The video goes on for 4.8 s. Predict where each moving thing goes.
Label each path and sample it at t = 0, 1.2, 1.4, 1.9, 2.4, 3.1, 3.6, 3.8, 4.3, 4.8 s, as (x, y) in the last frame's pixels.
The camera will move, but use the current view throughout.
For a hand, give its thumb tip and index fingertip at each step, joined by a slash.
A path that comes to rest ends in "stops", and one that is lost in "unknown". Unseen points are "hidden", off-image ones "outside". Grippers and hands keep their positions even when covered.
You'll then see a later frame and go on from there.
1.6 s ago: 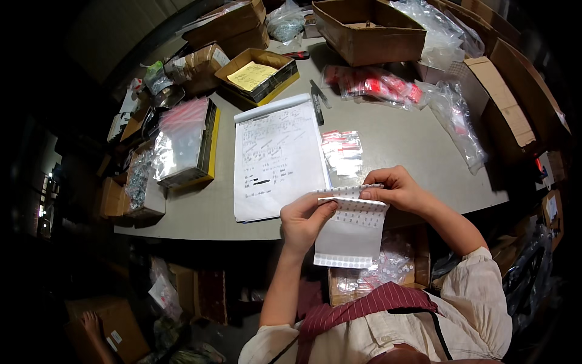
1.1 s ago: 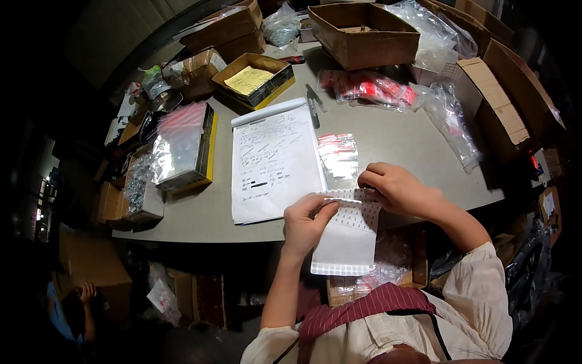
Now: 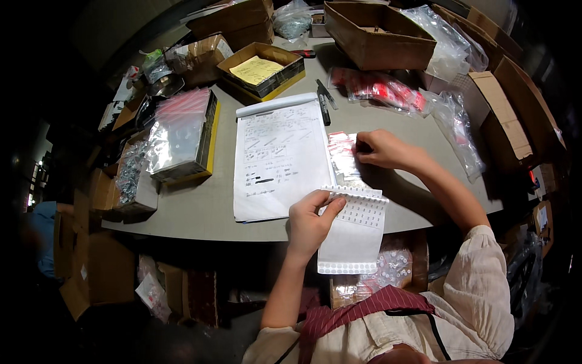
small clear zip bag: hidden (398, 165) (406, 169) (431, 177) stops
left hand: (340, 202)/(335, 199) (339, 202)/(333, 204) (339, 201)/(333, 204) (339, 203)/(335, 202) (340, 205)/(335, 203) (339, 205)/(331, 209) (338, 204)/(333, 204) (339, 202)/(334, 203) (338, 209)/(338, 204) (332, 224)/(342, 214)
right hand: (357, 156)/(361, 147) (414, 169)/(411, 167) (405, 163)/(406, 157) (381, 193)/(383, 183) (370, 198)/(370, 188) (391, 163)/(392, 162) (391, 197)/(386, 184) (390, 209)/(380, 194) (389, 209)/(383, 191) (406, 206)/(402, 193)

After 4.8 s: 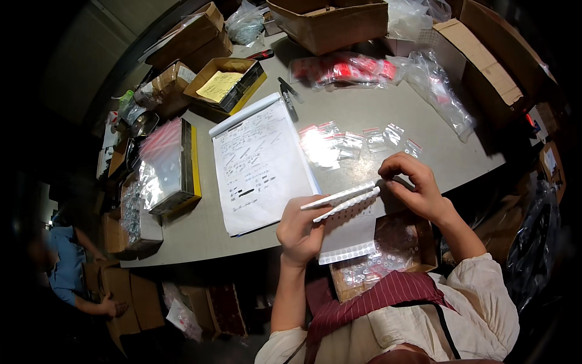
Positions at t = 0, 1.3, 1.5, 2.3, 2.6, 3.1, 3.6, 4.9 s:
small clear zip bag: (352, 145) (352, 145) (352, 145) (352, 145) (352, 145) (347, 144) hidden (350, 130)
left hand: (320, 220)/(325, 209) (324, 204)/(323, 196) (326, 205)/(325, 197) (328, 208)/(327, 201) (327, 207)/(327, 199) (326, 202)/(326, 196) (321, 196)/(320, 197) (315, 198)/(310, 208)
right hand: (393, 185)/(386, 172) (393, 194)/(381, 179) (393, 179)/(388, 165) (388, 195)/(377, 183) (386, 194)/(377, 180) (357, 143)/(357, 138) (369, 166)/(368, 154) (416, 157)/(417, 151)

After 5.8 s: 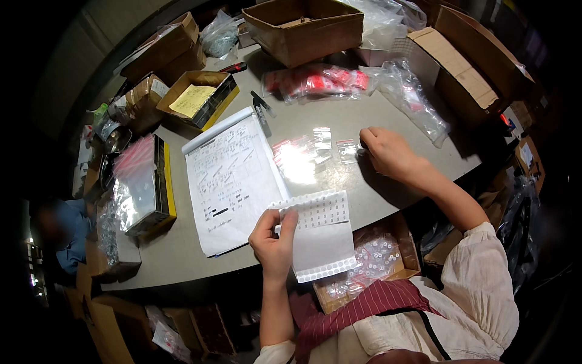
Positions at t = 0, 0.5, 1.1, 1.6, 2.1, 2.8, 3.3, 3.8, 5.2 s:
small clear zip bag: (366, 161) (366, 173) (366, 173) (366, 173) (366, 173) (364, 192) hidden hidden hidden
left hand: (290, 214)/(289, 224) (293, 214)/(288, 222) (296, 212)/(291, 216) (293, 212)/(289, 216) (294, 209)/(291, 214) (265, 221)/(266, 213) (297, 219)/(296, 217) (305, 219)/(301, 218) (302, 213)/(297, 212)
right hand: (365, 153)/(369, 141) (351, 150)/(343, 137) (342, 199)/(328, 189) (339, 205)/(329, 195) (329, 139)/(333, 134) (376, 185)/(354, 182) (364, 196)/(357, 188) (320, 199)/(311, 191) (314, 152)/(311, 143)

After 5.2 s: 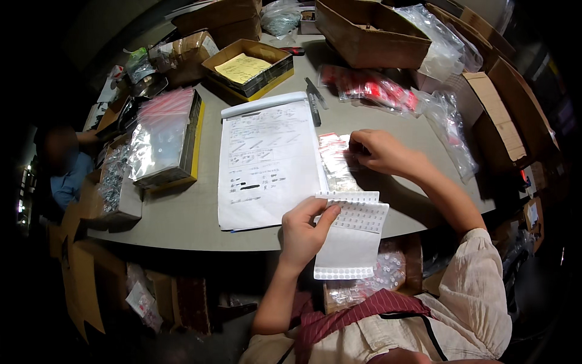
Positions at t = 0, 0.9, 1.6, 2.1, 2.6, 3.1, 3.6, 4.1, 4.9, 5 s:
small clear zip bag: hidden (348, 152) (372, 155) (372, 155) (372, 155) (372, 155) hidden hidden (384, 189) (385, 184)
left hand: (336, 209)/(330, 208) (333, 206)/(330, 206) (328, 205)/(325, 205) (326, 206)/(325, 206) (325, 206)/(323, 207) (327, 205)/(326, 204) (329, 203)/(327, 203) (328, 204)/(327, 204) (321, 210)/(322, 212) (321, 210)/(321, 213)
right hand: (356, 155)/(355, 145) (353, 155)/(349, 143) (358, 209)/(350, 197) (409, 147)/(410, 146) (409, 142)/(414, 137) (372, 160)/(373, 150) (356, 160)/(353, 150) (356, 169)/(355, 153) (392, 192)/(397, 153) (388, 192)/(393, 152)

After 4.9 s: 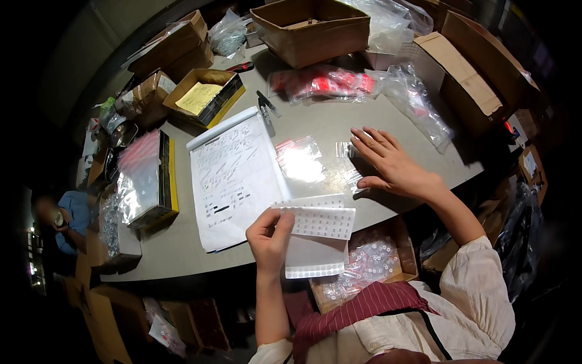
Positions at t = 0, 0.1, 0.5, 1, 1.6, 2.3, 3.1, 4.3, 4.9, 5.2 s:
small clear zip bag: hidden hidden hidden hidden hidden hidden (315, 151) (344, 154) hidden hidden
left hand: (289, 216)/(291, 217) (289, 216)/(291, 219) (292, 217)/(293, 220) (265, 214)/(270, 217) (299, 215)/(301, 212) stops
right hand: (361, 182)/(357, 141) (358, 182)/(355, 141) (382, 197)/(371, 169) (372, 227)/(352, 206) (319, 209)/(315, 195) (319, 213)/(301, 202) (326, 159)/(329, 147) (348, 159)/(354, 148) (345, 151)/(339, 142) (338, 144)/(326, 135)

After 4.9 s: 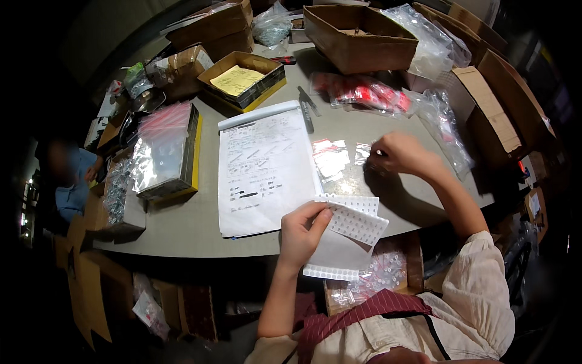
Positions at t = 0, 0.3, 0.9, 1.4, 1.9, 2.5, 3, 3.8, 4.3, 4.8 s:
white sticker sheets: (344, 238) (343, 237) (346, 242) (345, 246) (343, 239) (343, 238) (343, 237) (343, 236) (328, 235) (308, 241)
small clear zip bag: hidden (360, 151) (382, 143) (382, 143) (383, 141) (382, 143) (383, 143) (384, 142) hidden hidden
left hand: (328, 213)/(329, 209) (328, 214)/(329, 209) (333, 216)/(335, 213) (329, 222)/(333, 217) (326, 215)/(327, 213) (324, 215)/(325, 211) (325, 214)/(326, 212) (323, 213)/(327, 211) (282, 208)/(293, 196) (265, 209)/(278, 196)
right hand: (376, 161)/(371, 152) (370, 153)/(361, 142) (356, 185)/(354, 176) (337, 209)/(331, 198) (383, 141)/(384, 139) (379, 145)/(384, 136) (363, 154)/(359, 148) (374, 170)/(370, 156) (378, 188)/(365, 158) (372, 203)/(356, 183)

